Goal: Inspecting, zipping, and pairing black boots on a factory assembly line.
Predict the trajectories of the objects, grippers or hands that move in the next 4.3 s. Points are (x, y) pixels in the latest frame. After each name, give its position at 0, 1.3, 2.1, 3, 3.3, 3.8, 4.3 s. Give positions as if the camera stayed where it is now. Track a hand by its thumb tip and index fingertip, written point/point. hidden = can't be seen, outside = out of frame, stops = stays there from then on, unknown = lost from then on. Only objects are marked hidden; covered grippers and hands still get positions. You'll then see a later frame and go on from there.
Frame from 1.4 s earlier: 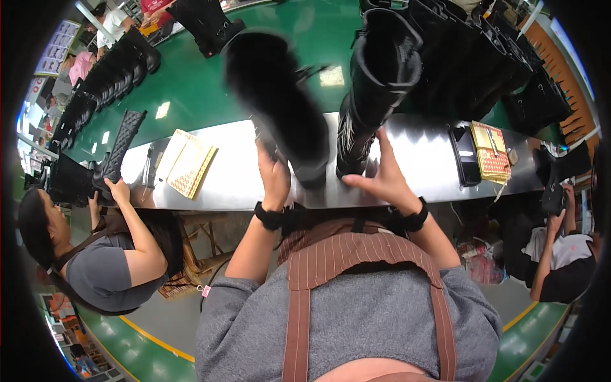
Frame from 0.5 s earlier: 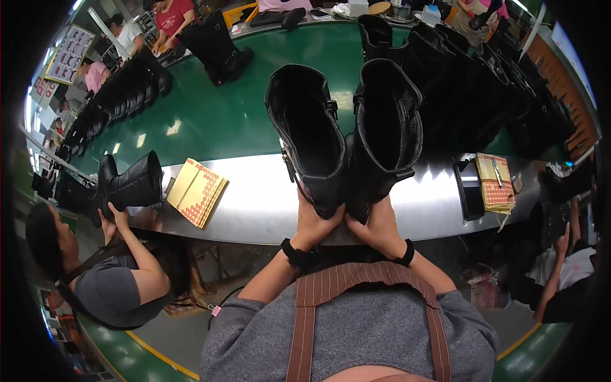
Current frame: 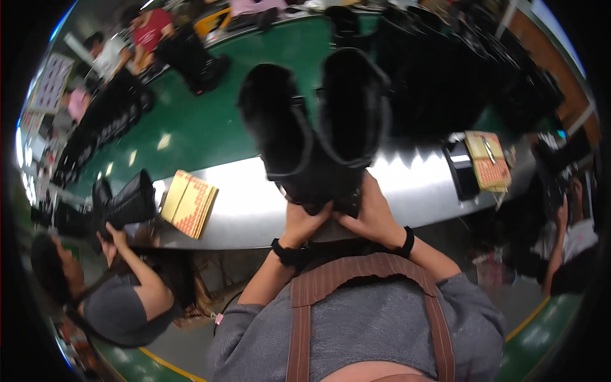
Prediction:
tall black quilted boot: (284, 138) (266, 145) (266, 135) (295, 148) (294, 138) (332, 163) (350, 156)
tall black quilted boot: (351, 124) (369, 132) (369, 132) (369, 132) (346, 137) (311, 240) (297, 171)
small metal thread snips: (489, 150) (540, 82) (326, 93) (478, 147) stops
left hand: (328, 206)/(310, 182) (329, 166)/(304, 161) (336, 169)/(327, 161) (355, 217)/(328, 198) (345, 186)/(331, 176) (269, 190)/(258, 167) (283, 199)/(265, 189)
right hand: (340, 213)/(359, 160) (550, 98)/(540, 82) (364, 89)/(365, 63) (486, 151)/(487, 136) (446, 147)/(446, 140) (351, 223)/(337, 191) (343, 211)/(352, 158)

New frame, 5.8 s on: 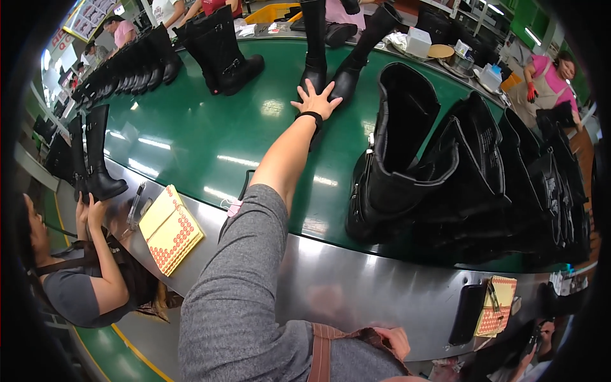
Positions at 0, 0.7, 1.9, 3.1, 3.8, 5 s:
tall black quilted boot: (357, 57) (342, 59) stops
tall black quilted boot: (315, 48) (295, 76) stops
pair of black buckled boots: (221, 53) (221, 53) (223, 88) hidden outside hidden
tall black quilted boot: (391, 158) (391, 158) (391, 158) (299, 243) (324, 346) (280, 223)
tall black quilted boot: (458, 172) (458, 172) (458, 172) (479, 353) (477, 345) (477, 345)
left hand: (341, 103)/(331, 85) (386, 252)/(383, 208) (237, 128)/(220, 118) (296, 302)/(301, 278) outside (321, 313)/(319, 298)
right hand: (373, 333)/(376, 331) (373, 329)/(375, 327) (393, 337)/(401, 331) unknown

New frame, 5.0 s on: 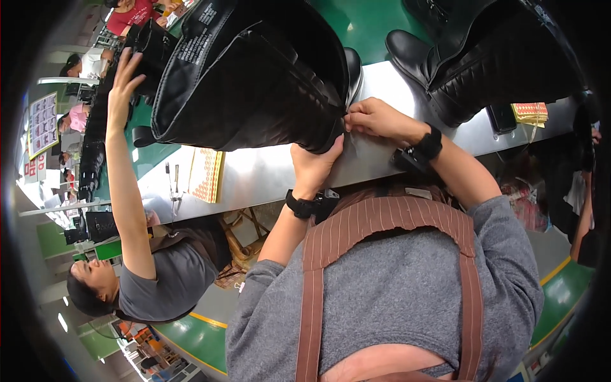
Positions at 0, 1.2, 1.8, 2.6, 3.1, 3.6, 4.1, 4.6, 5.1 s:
tall black quilted boot: (258, 81) (257, 77) (257, 77) (265, 74) (278, 98) (251, 110) (429, 102) (336, 40) (275, 57)
tall black quilted boot: (482, 67) (485, 59) (496, 52) (468, 58) (457, 73) (471, 87) (400, 9) (415, 58) (371, 27)
left hand: (343, 140)/(332, 126) (411, 124)/(404, 111) (470, 89)/(468, 112) (341, 133)/(327, 112) (318, 115)/(337, 96) (354, 112)/(344, 89) (317, 116)/(293, 60) (289, 94)/(324, 77) (262, 114)/(284, 92)
right hand: (345, 117)/(351, 129) (451, 107)/(472, 94) (449, 117)/(454, 102) (426, 132)/(427, 100) (436, 108)/(407, 95) (394, 107)/(396, 65) (410, 56)/(384, 58) (421, 70)/(382, 71) (415, 66)/(387, 64)

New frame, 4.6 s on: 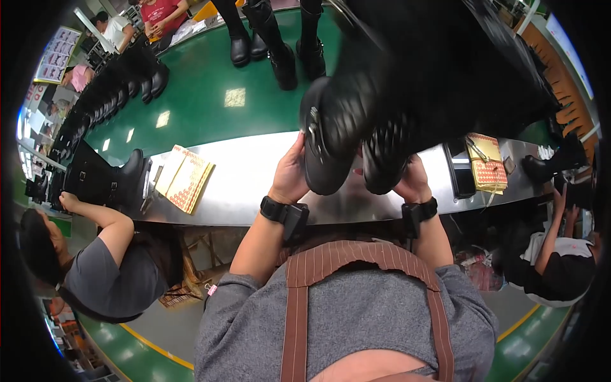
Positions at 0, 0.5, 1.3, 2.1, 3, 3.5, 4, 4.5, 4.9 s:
tall black quilted boot: (348, 100) (297, 99) (290, 66) (293, 98) (414, 120) (380, 54) (360, 37) (355, 40) (342, 14)
tall black quilted boot: (401, 129) (372, 98) (366, 66) (373, 95) (445, 156) (374, 140) (343, 121) (316, 37) (318, 15)
left hand: (296, 133)/(328, 128) (269, 143)/(290, 131) (279, 148)/(291, 136) (275, 144)/(287, 133) (333, 144)/(340, 146) (356, 155)/(334, 110) (301, 111)/(288, 85) (248, 120)/(263, 117) (256, 125)/(267, 124)
right hand: (404, 138)/(374, 133) (400, 134)/(378, 129) (392, 140)/(370, 133) (397, 135)/(376, 127) (402, 174)/(399, 141) (446, 149)/(483, 92) (390, 91)/(422, 89) outside outside

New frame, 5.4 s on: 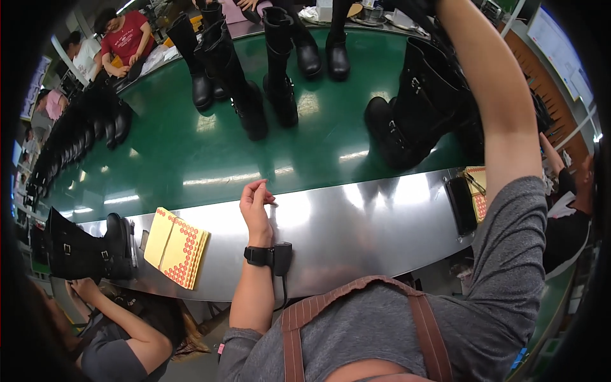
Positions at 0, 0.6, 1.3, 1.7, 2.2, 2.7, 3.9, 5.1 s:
tall black quilted boot: (305, 46) (305, 46) (254, 45) (296, 44) (301, 39) (331, 50) stops
tall black quilted boot: (415, 105) (415, 105) (415, 105) (415, 105) (415, 105) (415, 105) (297, 184) (270, 197)
tall black quilted boot: hidden hidden (450, 82) (450, 82) (450, 82) (450, 82) (431, 171) (463, 186)
left hand: (260, 184)/(265, 181) (264, 182)/(267, 179) (271, 193)/(272, 190) (273, 194)/(274, 191) (273, 192)/(274, 188) (268, 183)/(270, 181) (325, 221)/(321, 212) (323, 242)/(299, 226)
right hand: outside (407, 49)/(409, 30) (280, 69)/(282, 59) (300, 68)/(304, 63) (303, 76)/(311, 69) (395, 137)/(405, 92) (408, 213)/(419, 199) (329, 226)/(331, 237)

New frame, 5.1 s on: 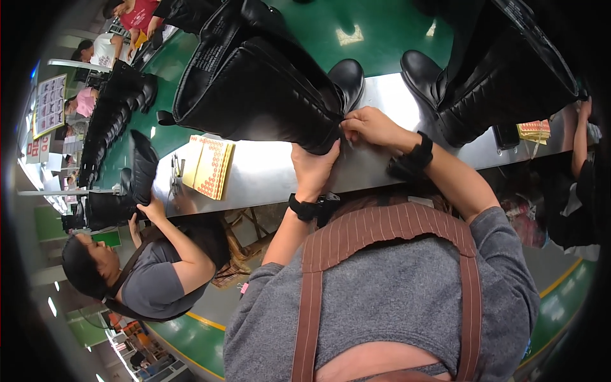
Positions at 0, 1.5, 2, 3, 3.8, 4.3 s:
tall black quilted boot: (263, 91) (276, 65) (276, 65) (282, 97) (272, 120) (339, 127)
tall black quilted boot: (492, 81) (487, 64) (494, 59) (464, 82) (480, 103) (441, 126)
left hand: (338, 140)/(313, 125) (434, 115)/(429, 126) (467, 30)/(472, 74) (334, 112)/(339, 98) (369, 121)/(365, 105) (322, 112)/(311, 74)
right hand: (342, 122)/(348, 135) (447, 132)/(454, 115) (442, 132)/(447, 116) (434, 115)/(424, 102) (403, 131)/(394, 108) (420, 56)/(392, 62)

